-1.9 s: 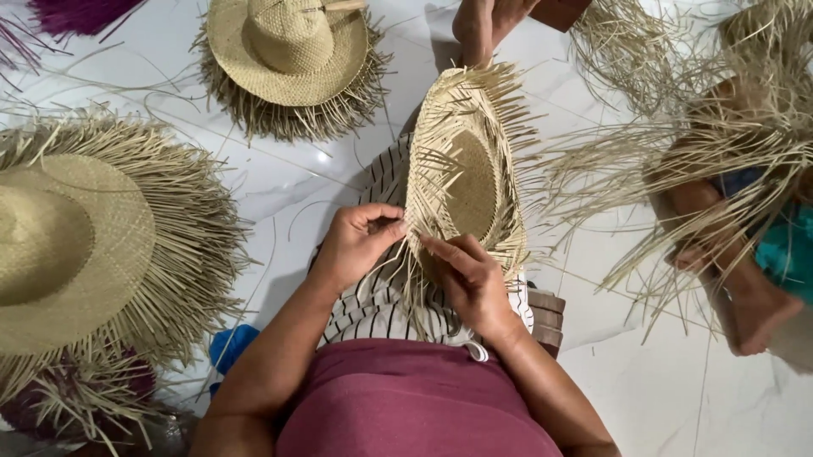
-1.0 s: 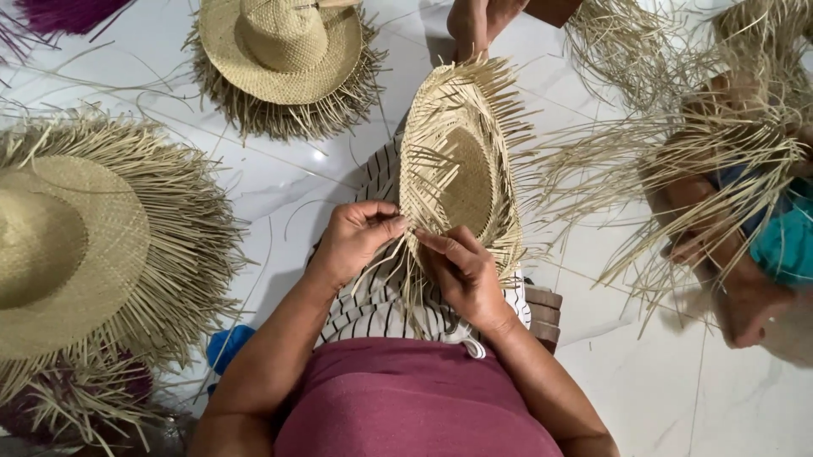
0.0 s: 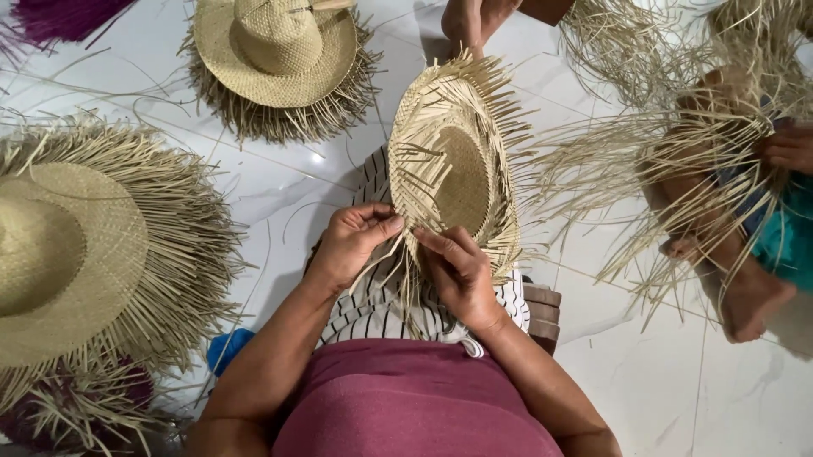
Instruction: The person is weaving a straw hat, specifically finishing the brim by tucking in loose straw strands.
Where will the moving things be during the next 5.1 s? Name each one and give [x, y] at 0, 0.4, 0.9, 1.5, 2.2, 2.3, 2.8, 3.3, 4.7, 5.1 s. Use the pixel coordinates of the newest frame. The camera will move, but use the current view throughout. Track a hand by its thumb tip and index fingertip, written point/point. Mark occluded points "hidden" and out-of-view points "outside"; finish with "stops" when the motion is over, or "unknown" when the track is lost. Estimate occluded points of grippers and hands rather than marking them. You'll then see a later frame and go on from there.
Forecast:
left hand: [401, 219]/[403, 217] [394, 227]/[408, 218] [403, 231]/[413, 218] [397, 227]/[409, 221] [401, 248]/[406, 246] [396, 246]/[400, 243] [396, 223]/[394, 219] [399, 225]/[396, 220] [412, 216]/[408, 240] [410, 221]/[412, 234]

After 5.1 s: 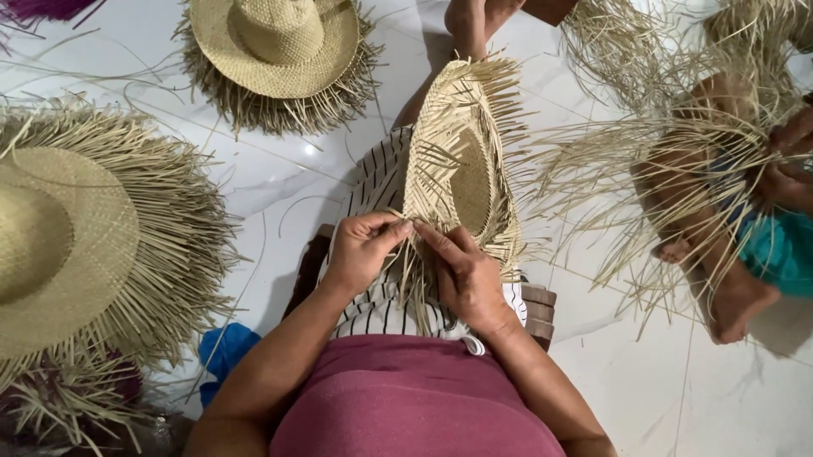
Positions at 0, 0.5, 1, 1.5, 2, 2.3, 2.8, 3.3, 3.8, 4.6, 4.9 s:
left hand: [413, 220]/[414, 233] [400, 213]/[402, 222] [402, 225]/[397, 218] [402, 221]/[396, 214] [404, 221]/[399, 219] [411, 223]/[405, 226] [394, 227]/[414, 213] [400, 227]/[412, 212] [388, 212]/[404, 196] [385, 206]/[389, 195] [408, 244]/[412, 239]
right hand: [434, 252]/[417, 227] [455, 274]/[431, 242] [458, 273]/[436, 241] [435, 259]/[417, 238] [436, 255]/[415, 240] [435, 250]/[417, 238] [435, 261]/[414, 238] [432, 251]/[419, 237] [435, 244]/[428, 239] [429, 245]/[424, 239] [427, 248]/[422, 239]

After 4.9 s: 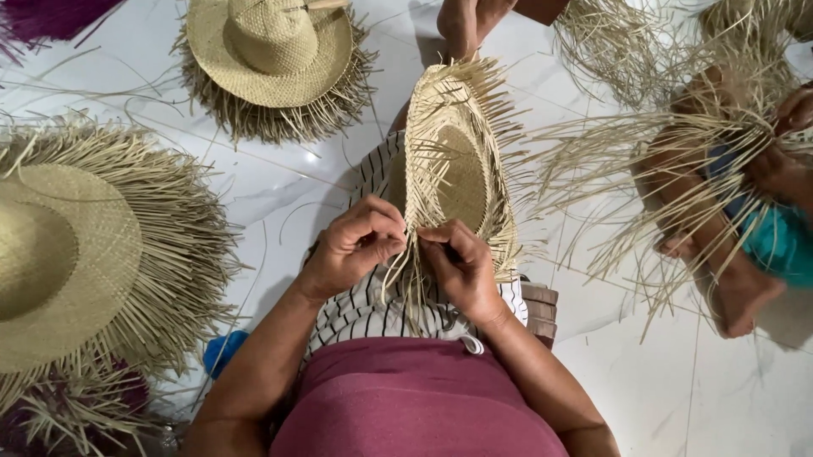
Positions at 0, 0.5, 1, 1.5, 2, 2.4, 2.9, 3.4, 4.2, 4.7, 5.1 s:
unfinished woven straw hat: [459, 170] [468, 176] [484, 188] [465, 188] [475, 169] [466, 182] [461, 185] [472, 195] [466, 185] stops
left hand: [404, 241]/[408, 236] [406, 212]/[399, 195] [392, 206]/[380, 190] [370, 209]/[349, 194] [358, 202]/[354, 220] [369, 193]/[366, 195] [366, 188]/[364, 189] [352, 203]/[371, 192] [376, 187]/[371, 177] [369, 195]/[378, 188] [365, 200]/[373, 191]
right hand: [424, 245]/[418, 236] [426, 236]/[420, 228] [407, 231]/[404, 222] [383, 231]/[377, 221] [378, 221]/[370, 208] [384, 221]/[370, 200] [395, 241]/[375, 202] [400, 234]/[393, 220] [392, 227]/[382, 211] stops

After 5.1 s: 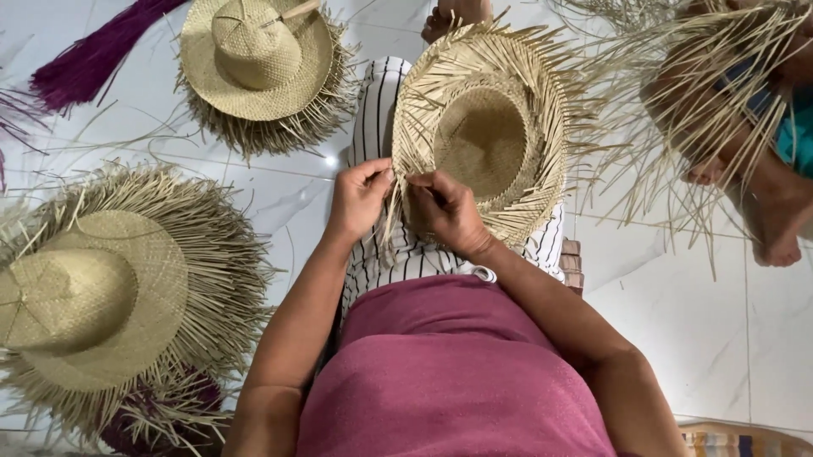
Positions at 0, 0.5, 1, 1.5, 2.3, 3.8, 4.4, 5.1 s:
left hand: [388, 173]/[394, 164] [374, 175]/[385, 159] [390, 185]/[390, 183] [394, 178]/[388, 172] [370, 166]/[366, 177] [372, 182]/[369, 170] [372, 174]/[371, 165] [379, 173]/[373, 169]
right hand: [417, 191]/[407, 183] [418, 191]/[411, 183] [414, 192]/[410, 184] [411, 192]/[409, 184] [408, 191]/[400, 179] [426, 219]/[396, 190] [408, 202]/[389, 184] [408, 199]/[393, 188]

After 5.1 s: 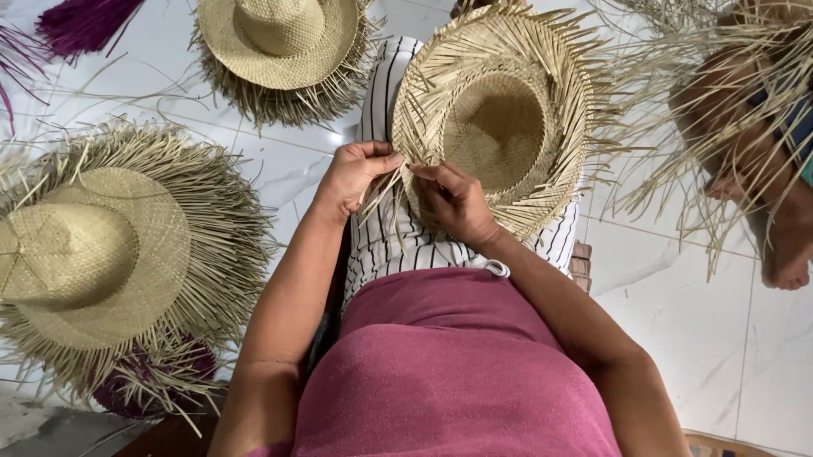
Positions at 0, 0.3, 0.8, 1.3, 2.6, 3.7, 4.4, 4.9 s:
left hand: [397, 155]/[392, 150] [399, 154]/[395, 150] [395, 167]/[400, 152] [395, 173]/[410, 165] [403, 160]/[399, 159] [374, 164]/[369, 178] [396, 156]/[391, 168] [371, 148]/[380, 170]
right hand: [426, 185]/[412, 172] [426, 180]/[416, 170] [426, 184]/[415, 172] [422, 183]/[415, 179] [421, 178]/[419, 170] [421, 185]/[412, 171] [438, 207]/[407, 176] [448, 217]/[421, 189]

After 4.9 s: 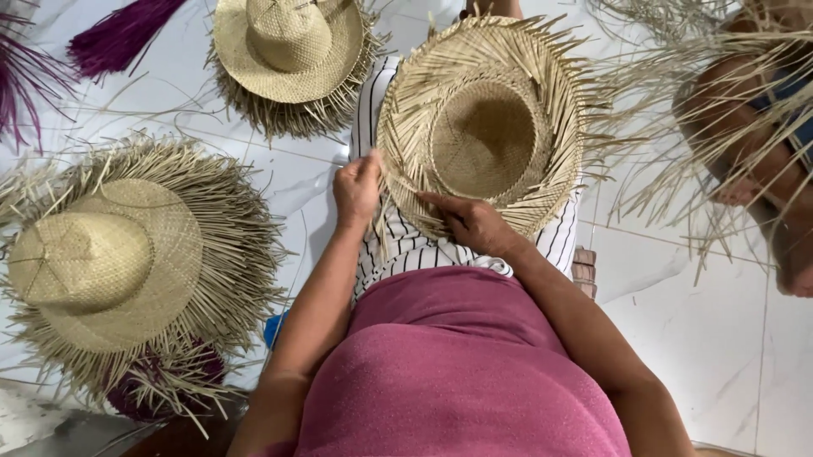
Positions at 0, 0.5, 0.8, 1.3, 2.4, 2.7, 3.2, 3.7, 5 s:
left hand: [371, 157]/[380, 178] [386, 174]/[377, 190] [379, 156]/[387, 185] [391, 177]/[390, 164] [398, 179]/[398, 171] [395, 185]/[399, 172] [399, 187]/[405, 176] [393, 190]/[400, 179] [403, 182]/[397, 178]
right hand: [446, 223]/[419, 196] [451, 195]/[439, 196] [420, 211]/[401, 193] [431, 204]/[411, 182] [434, 199]/[418, 188] [431, 198]/[417, 191] [428, 196]/[416, 188] [422, 193]/[420, 186] [421, 195]/[418, 188]

